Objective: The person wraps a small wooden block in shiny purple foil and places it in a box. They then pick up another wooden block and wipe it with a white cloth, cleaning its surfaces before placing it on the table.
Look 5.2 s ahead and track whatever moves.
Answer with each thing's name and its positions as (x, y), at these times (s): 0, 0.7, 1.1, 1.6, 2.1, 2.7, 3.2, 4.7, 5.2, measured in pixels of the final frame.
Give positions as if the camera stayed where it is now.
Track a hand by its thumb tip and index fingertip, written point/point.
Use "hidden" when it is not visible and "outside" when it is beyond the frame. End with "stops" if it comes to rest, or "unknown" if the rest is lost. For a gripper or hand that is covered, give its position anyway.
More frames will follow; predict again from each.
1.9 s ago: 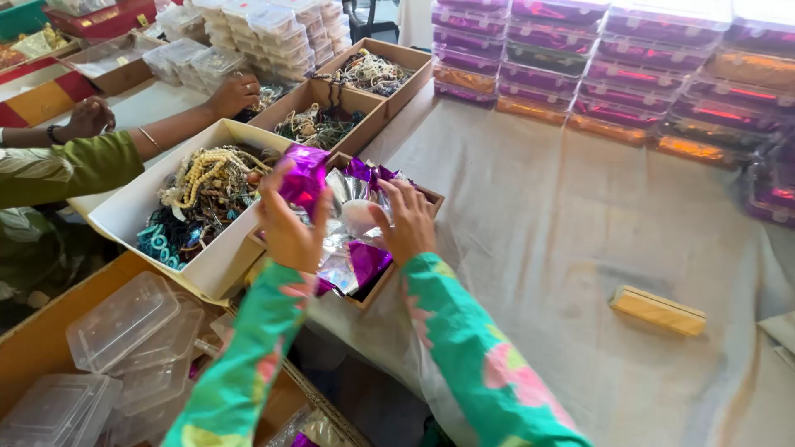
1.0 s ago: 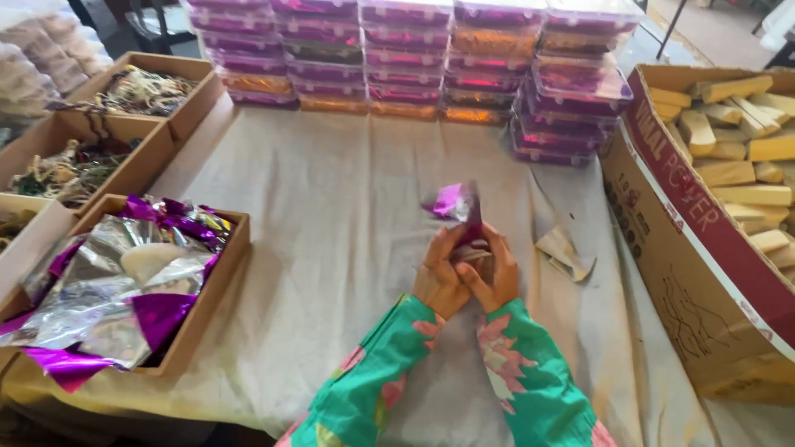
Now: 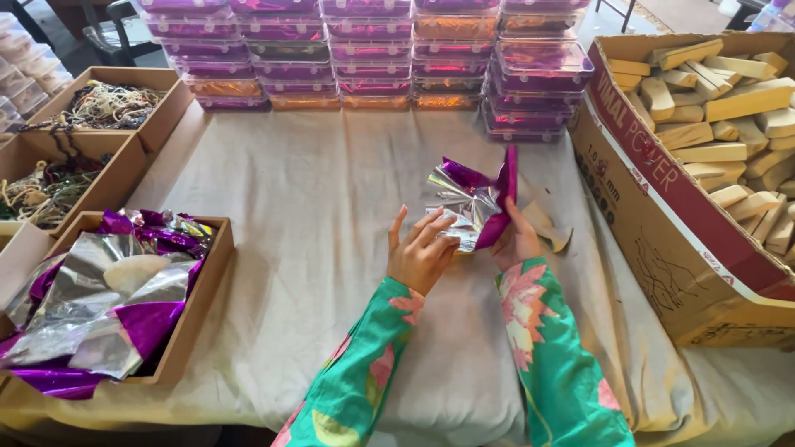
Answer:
purple and silver foil sheet: (476, 202) (373, 187) (400, 177) (392, 214) (449, 203) (465, 228) (456, 245) (440, 209) (445, 209)
small wooden block: hidden (449, 246) (449, 249) (484, 204) (452, 228) (465, 222) (469, 216) (451, 246) (447, 247)
left hand: (455, 241)/(452, 239) (413, 226)/(406, 219) (411, 225)/(400, 222) (440, 250)/(441, 242) (475, 291)/(479, 268) (444, 265)/(432, 249) (425, 273)/(428, 242) (430, 260)/(426, 229) (430, 256)/(415, 227)
right hand: (513, 199)/(498, 198) (448, 257)/(452, 228) (454, 262)/(452, 231) (481, 220)/(493, 199) (452, 242)/(460, 215) (463, 238)/(473, 210) (467, 232)/(477, 206) (469, 260)/(463, 231) (471, 254)/(468, 228)

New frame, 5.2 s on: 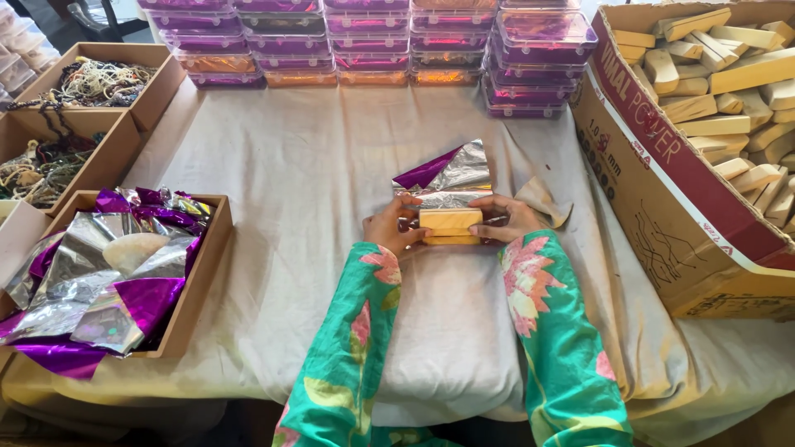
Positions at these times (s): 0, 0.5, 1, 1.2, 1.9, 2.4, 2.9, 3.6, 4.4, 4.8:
purple and silver foil sheet: (447, 186) (447, 189) (447, 190) (448, 190) (448, 192) (445, 190) (448, 195) (448, 196) (452, 202) (454, 204)
left hand: (432, 234)/(417, 205) (431, 227)/(422, 204) (429, 224)/(420, 204) (429, 225)/(420, 210) (445, 240)/(439, 215) (443, 233)/(437, 213) (445, 239)/(435, 208) (442, 243)/(442, 219) (444, 229)/(435, 210) (447, 232)/(441, 213)

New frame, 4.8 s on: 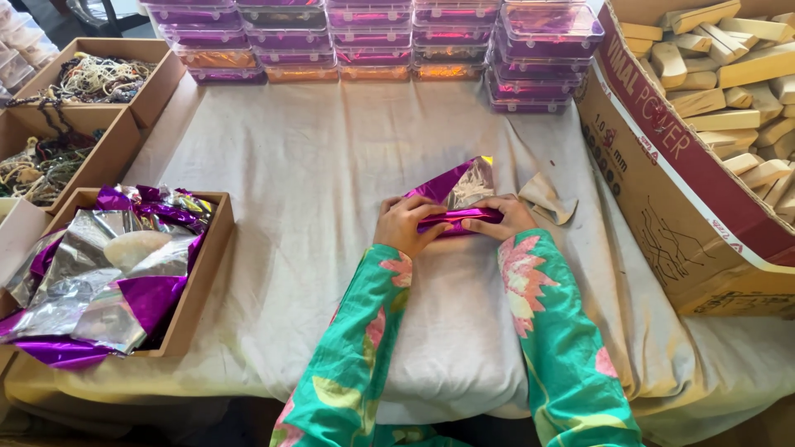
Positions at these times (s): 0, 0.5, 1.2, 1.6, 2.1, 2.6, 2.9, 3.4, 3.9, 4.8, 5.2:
purple and silver foil sheet: (456, 200) (456, 205) (453, 209) (447, 212) (454, 215) (453, 215) (453, 218) (449, 218) (449, 218) (447, 226) (448, 227)
left hand: (449, 228)/(444, 209) (442, 242)/(443, 205) (442, 238)/(436, 203) (428, 209)/(400, 181) (449, 234)/(433, 211) (441, 233)/(428, 199) (444, 231)/(430, 214) (441, 225)/(424, 209) (438, 222)/(422, 213) (433, 217)/(423, 205) (430, 214)/(430, 198)
right hand: (466, 225)/(473, 209) (464, 221)/(476, 205) (453, 236)/(458, 201) (456, 241)/(459, 206) (459, 241)/(464, 208) (459, 231)/(470, 201) (461, 224)/(473, 207) (461, 221)/(473, 206) (459, 218)/(471, 192) (460, 215)/(467, 198) (461, 214)/(463, 200)

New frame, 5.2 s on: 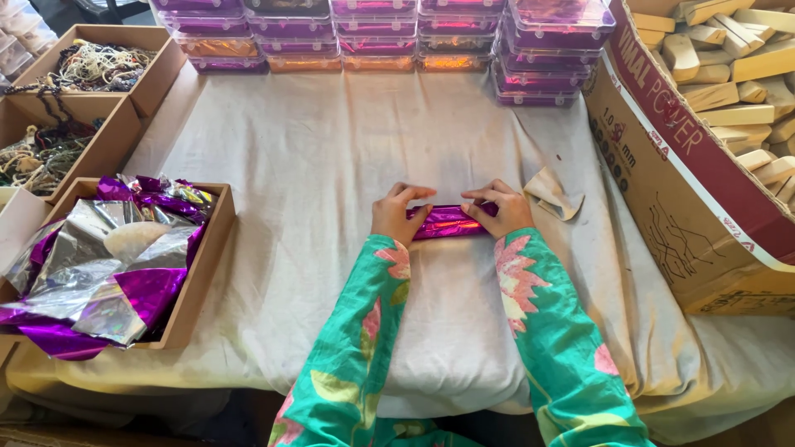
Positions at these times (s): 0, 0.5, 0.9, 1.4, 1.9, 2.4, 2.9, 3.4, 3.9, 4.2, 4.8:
purple and silver foil sheet: (450, 220) (457, 221) (448, 195) (316, 155) (307, 161) (300, 158) (300, 154) (311, 145) stops
small white cloth: (554, 195) (554, 195) (554, 195) (554, 195) (554, 195) (554, 195) (554, 195) (550, 202) (473, 170) (452, 213) (455, 216)
left hand: (432, 207)/(431, 190) (452, 243)/(446, 206) (434, 221)/(427, 189) (317, 177)/(292, 163) (301, 174)/(279, 174) (287, 164)/(269, 175) (286, 158)/(257, 154) (473, 210)/(462, 193) (464, 213)/(429, 172) (451, 219)/(433, 185) (457, 221)/(434, 183)
right hand: (463, 207)/(465, 193) (463, 207)/(468, 203) (490, 180)/(494, 170) (496, 177)/(498, 167) (499, 179)/(500, 167) (500, 179)/(499, 168) (501, 180)/(501, 170) (506, 198)/(518, 186) (482, 192)/(476, 174) (464, 191)/(473, 161) outside

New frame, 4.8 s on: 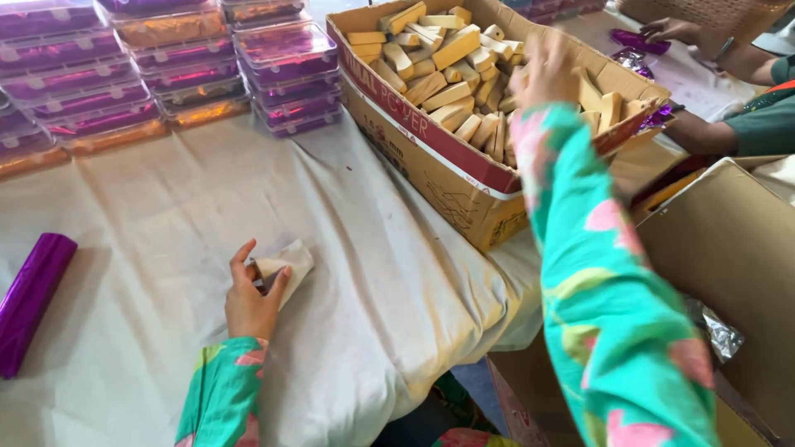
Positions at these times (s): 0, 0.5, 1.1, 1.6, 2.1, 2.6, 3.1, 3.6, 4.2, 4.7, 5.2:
small white cloth: (286, 267) (282, 272) (283, 274) (287, 271) (289, 271) (291, 266) (298, 255) (301, 260) (301, 259) (305, 258) (310, 257)
small wooden block: hidden hidden hidden (510, 89) (586, 71) (505, 118) (467, 102) (465, 111) (463, 125) (465, 108) (467, 91)
left hand: (287, 272)/(249, 244) (281, 278)/(248, 251) (285, 280)/(252, 252) (288, 277)/(255, 249) (289, 277)/(257, 249) (293, 273)/(262, 246) (297, 276)/(287, 251) (299, 282)/(291, 256) (301, 281)/(292, 255) (306, 278)/(298, 254) (313, 279)/(306, 254)
right hand: (524, 80)/(535, 62) (507, 162)/(517, 148) (485, 176)/(483, 167) (507, 86)/(522, 68) (576, 68)/(585, 64) (500, 138)/(499, 119) (474, 125)/(466, 103) (455, 134)/(463, 118) (454, 146)/(467, 134) (456, 146)/(459, 108) (452, 114)/(461, 110)

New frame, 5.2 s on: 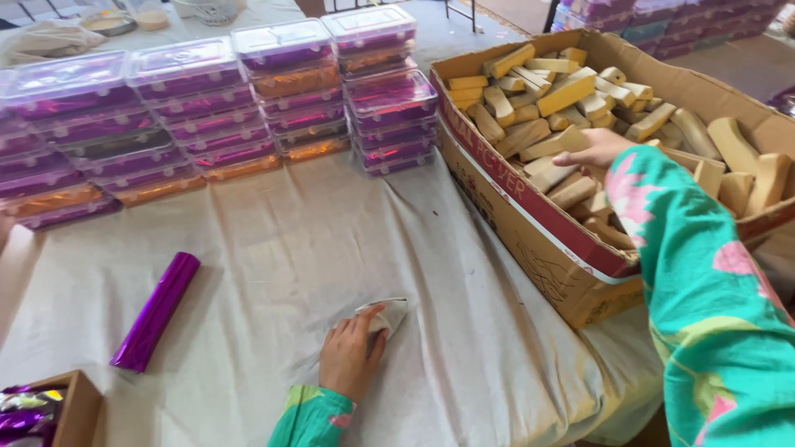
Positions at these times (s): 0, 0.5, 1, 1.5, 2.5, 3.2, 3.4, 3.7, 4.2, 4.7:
small white cloth: (384, 315) (385, 308) (332, 313) (248, 284) (331, 287) (339, 289) (342, 288) (373, 267) (352, 290) (358, 291)
small wooden block: (573, 140) (595, 159) (548, 166) (341, 323) (331, 329) (331, 329) (331, 329) (345, 313) (332, 315) (341, 312)
small wooden block: hidden hidden (458, 159) (271, 316) stops
left hand: (384, 333)/(379, 306) (384, 326)/(383, 309) (335, 317)/(330, 299) (265, 295)/(250, 279) (324, 304)/(305, 274) (320, 289)/(314, 289) (329, 299)/(318, 280) (336, 320)/(321, 296) (343, 323)/(321, 279) (342, 328)/(326, 282)
right hand: (551, 164)/(562, 157) (573, 186)/(570, 177) (501, 161)/(520, 128) (344, 312)/(329, 273) (347, 295)/(342, 259) (352, 287)/(350, 272) (358, 278)/(358, 265) (376, 266)/(379, 262) (344, 303)/(345, 295) (358, 302)/(347, 291)

